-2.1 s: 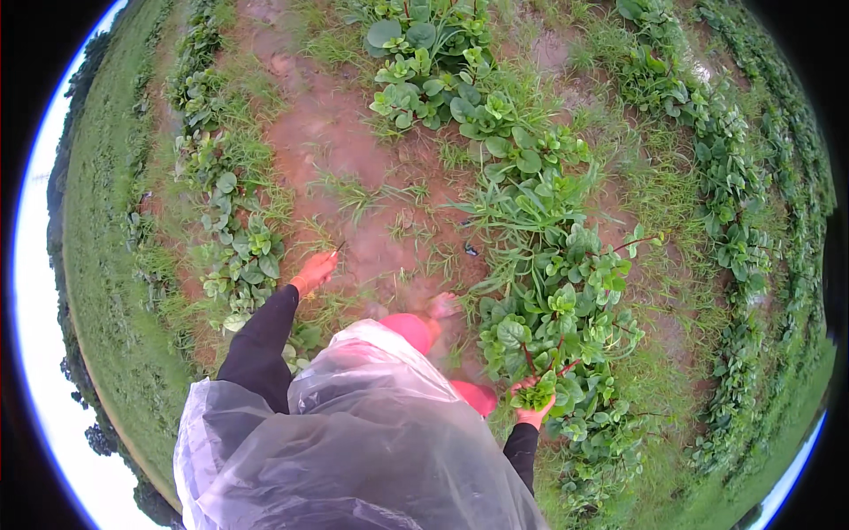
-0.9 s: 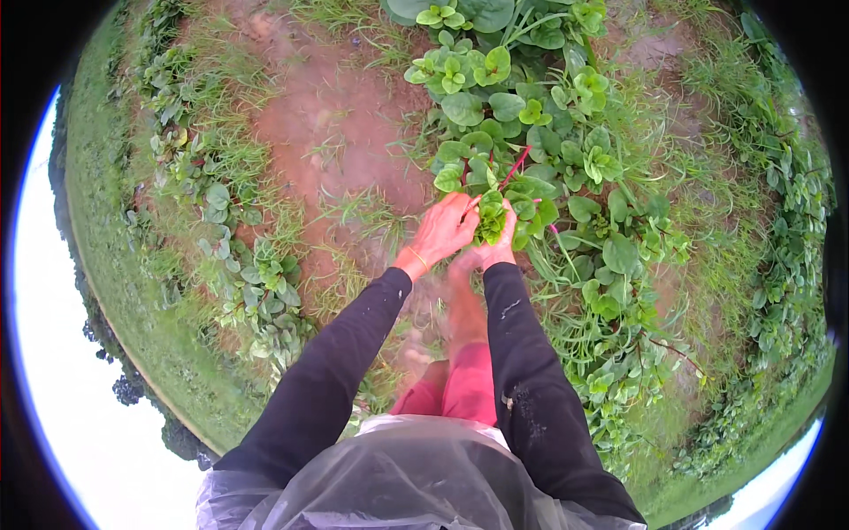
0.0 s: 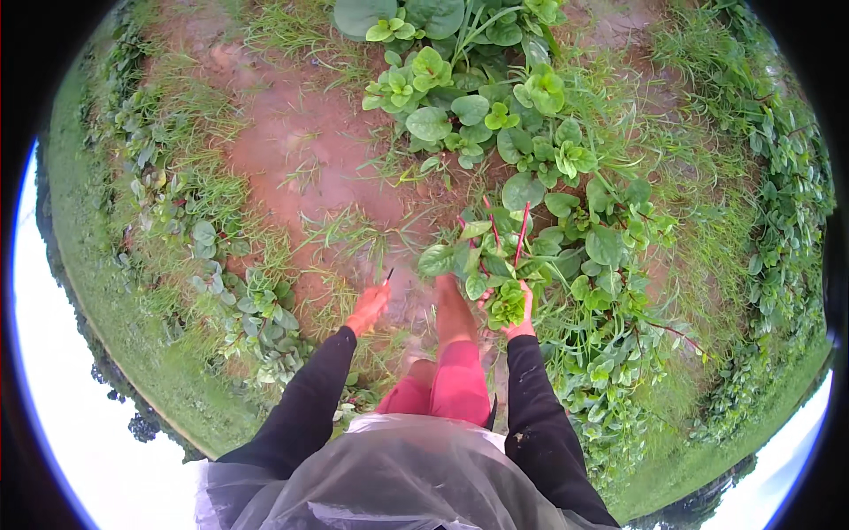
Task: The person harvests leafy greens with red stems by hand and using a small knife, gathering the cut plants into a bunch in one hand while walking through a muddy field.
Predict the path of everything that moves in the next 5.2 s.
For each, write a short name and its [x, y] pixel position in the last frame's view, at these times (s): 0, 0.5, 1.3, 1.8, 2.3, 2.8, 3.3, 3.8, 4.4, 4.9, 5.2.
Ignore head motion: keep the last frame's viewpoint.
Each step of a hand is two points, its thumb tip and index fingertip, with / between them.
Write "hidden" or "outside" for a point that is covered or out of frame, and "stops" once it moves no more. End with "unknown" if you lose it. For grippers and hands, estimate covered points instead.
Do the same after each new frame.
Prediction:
small knife with orange-red handle: [386, 281] [305, 386] [277, 435] [355, 475] [314, 491] hidden hidden hidden hidden hidden [359, 468]
large bunch of red-stemmed greens: [494, 269] [504, 324] [416, 378] [370, 300] [296, 385] [332, 455] [317, 430] [316, 419] [315, 421] [308, 422] [308, 422]
left hand: [388, 285]/[390, 300] [304, 392]/[314, 399] [281, 438]/[292, 438] [359, 482]/[372, 476] [313, 492]/[316, 491] [317, 457]/[326, 452] [317, 444]/[322, 442] [318, 424]/[321, 428] [321, 424]/[326, 425] [328, 455]/[337, 450] [343, 460]/[352, 456]
right hand: [520, 279]/[497, 281] [518, 325]/[496, 331] [439, 421]/[403, 405] [355, 317]/[360, 328] [300, 407]/[310, 400] [322, 471]/[318, 455] [308, 433]/[301, 421] [322, 428]/[304, 415] [313, 437]/[306, 413] [328, 365]/[336, 340] [451, 325]/[466, 323]

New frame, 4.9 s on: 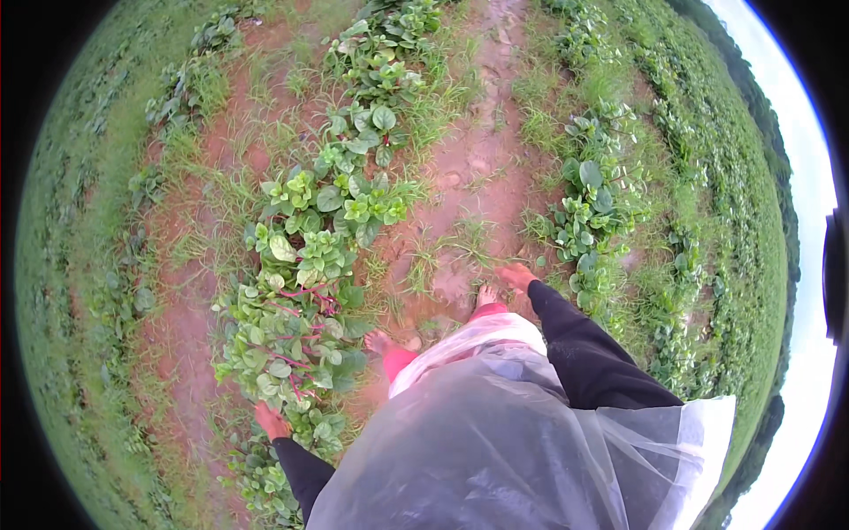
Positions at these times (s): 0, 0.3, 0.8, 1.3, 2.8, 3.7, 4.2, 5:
small knife with orange-red handle: hidden [345, 419] [386, 318] [386, 129] [439, 15] outside outside outside
left hand: [253, 399]/[264, 402] [336, 398]/[342, 401] [392, 317]/[387, 323] [393, 132]/[389, 139] [441, 15]/[441, 20] outside outside outside
right hand: [496, 272]/[496, 267] [558, 298]/[553, 307] [554, 272]/[546, 277] [570, 216]/[561, 223] [555, 87]/[556, 89] [556, 8]/[552, 11] [551, 3]/[549, 6] outside

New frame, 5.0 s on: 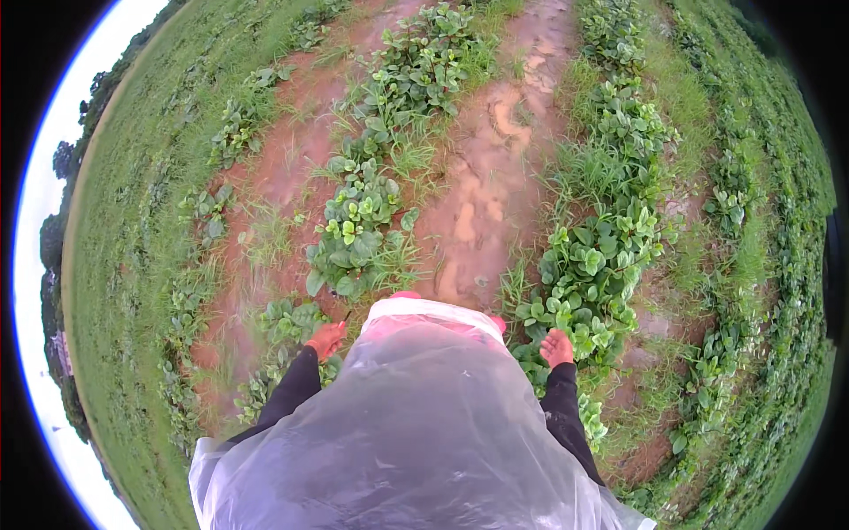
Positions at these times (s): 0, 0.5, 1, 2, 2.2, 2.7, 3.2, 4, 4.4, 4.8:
small knife with orange-red handle: [342, 322] [359, 240] [411, 106] [455, 61] [440, 102] [464, 89] [459, 93] [458, 118] [452, 123] [441, 131]
small bunch of red-stemmed greens: hidden hidden hidden hidden [442, 92] [466, 91] [480, 95] [482, 89] [483, 96] [538, 99]
left hand: [342, 330]/[341, 335] [366, 244]/[365, 251] [410, 110]/[409, 120] [454, 59]/[454, 68] [437, 97]/[445, 99] [468, 86]/[474, 88] [466, 90]/[465, 95] [460, 118]/[459, 125] [451, 107]/[449, 114] [447, 129]/[450, 133]
right hand: [554, 330]/[547, 330] [561, 254]/[557, 258] [584, 217]/[579, 222] [566, 102]/[567, 114] [534, 101]/[536, 111] [477, 97]/[479, 104] [480, 94]/[484, 98] [489, 85]/[492, 92] [492, 93]/[493, 98] [549, 95]/[551, 102]

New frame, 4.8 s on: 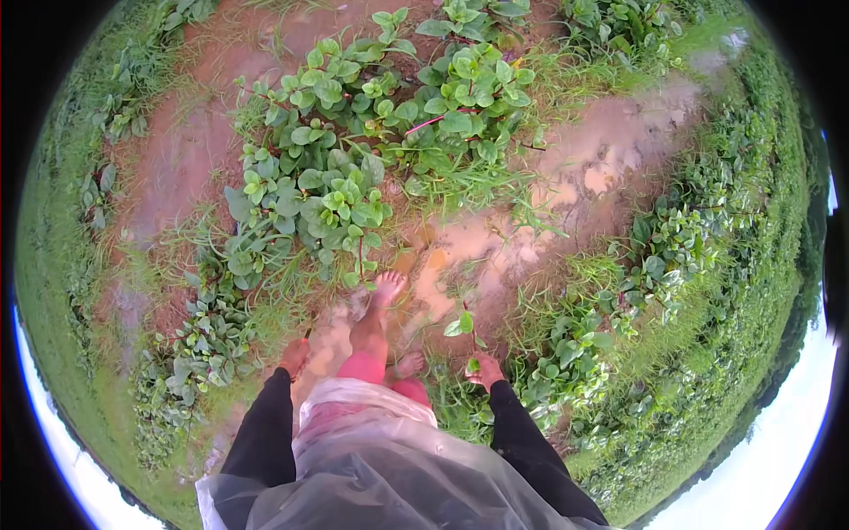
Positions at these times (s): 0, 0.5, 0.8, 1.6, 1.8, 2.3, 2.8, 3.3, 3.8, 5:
small knife with orange-red handle: [305, 337] [383, 193] [546, 146] [712, 129] [734, 144] [751, 133] [748, 96] [735, 68] [723, 102] [597, 36]
small bunch of red-stemmed greens: [467, 339] [541, 431] [594, 386] [726, 182] [741, 163] [754, 143] [751, 99] [737, 73] [724, 69] [633, 32]
left hand: [313, 339]/[313, 347] [384, 203]/[379, 213] [552, 162]/[534, 167] [715, 137]/[707, 148] [738, 150]/[732, 158] [753, 142]/[752, 142] [752, 101]/[748, 99] [739, 70]/[737, 72] [726, 102]/[723, 103] [601, 34]/[599, 38]
right hand: [481, 353]/[475, 358] [531, 437]/[527, 435] [557, 405]/[555, 402] [734, 202]/[727, 198] [749, 173]/[741, 173] [760, 154]/[752, 154] [756, 104]/[751, 105] [740, 76]/[737, 77] [730, 75]/[728, 75] [638, 34]/[635, 38]

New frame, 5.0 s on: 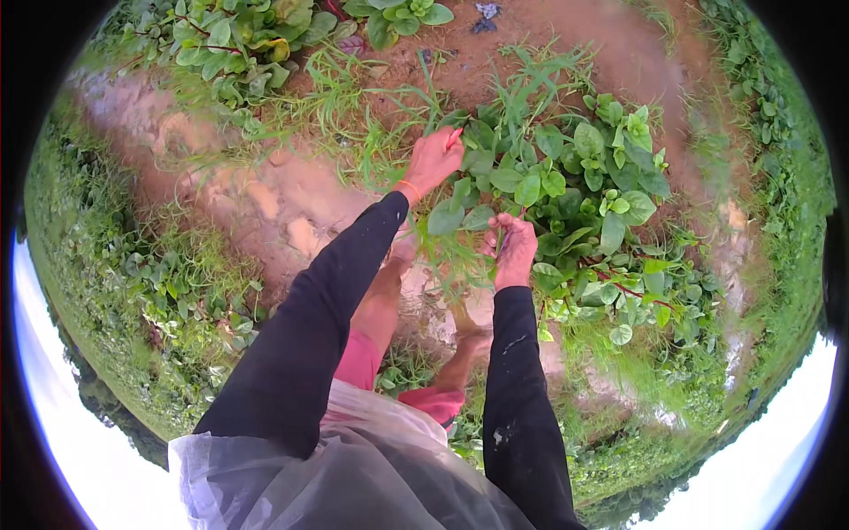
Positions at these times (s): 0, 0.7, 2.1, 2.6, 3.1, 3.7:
small knife with orange-red handle: [454, 136] [452, 182] [617, 301] [566, 291] [565, 381] [592, 303]
small bunch of red-stemmed greens: [517, 212] [438, 313] [565, 367] [549, 372] [571, 344] [553, 347]
left hand: [461, 144]/[455, 143] [461, 196]/[456, 202] [609, 312]/[606, 312] [588, 277]/[580, 281] [565, 392]/[563, 379] [584, 310]/[584, 304]
right hand: [517, 221]/[506, 218] [440, 332]/[423, 343] [566, 368]/[561, 374] [551, 376]/[542, 381] [561, 336]/[554, 332] [548, 348]/[544, 354]

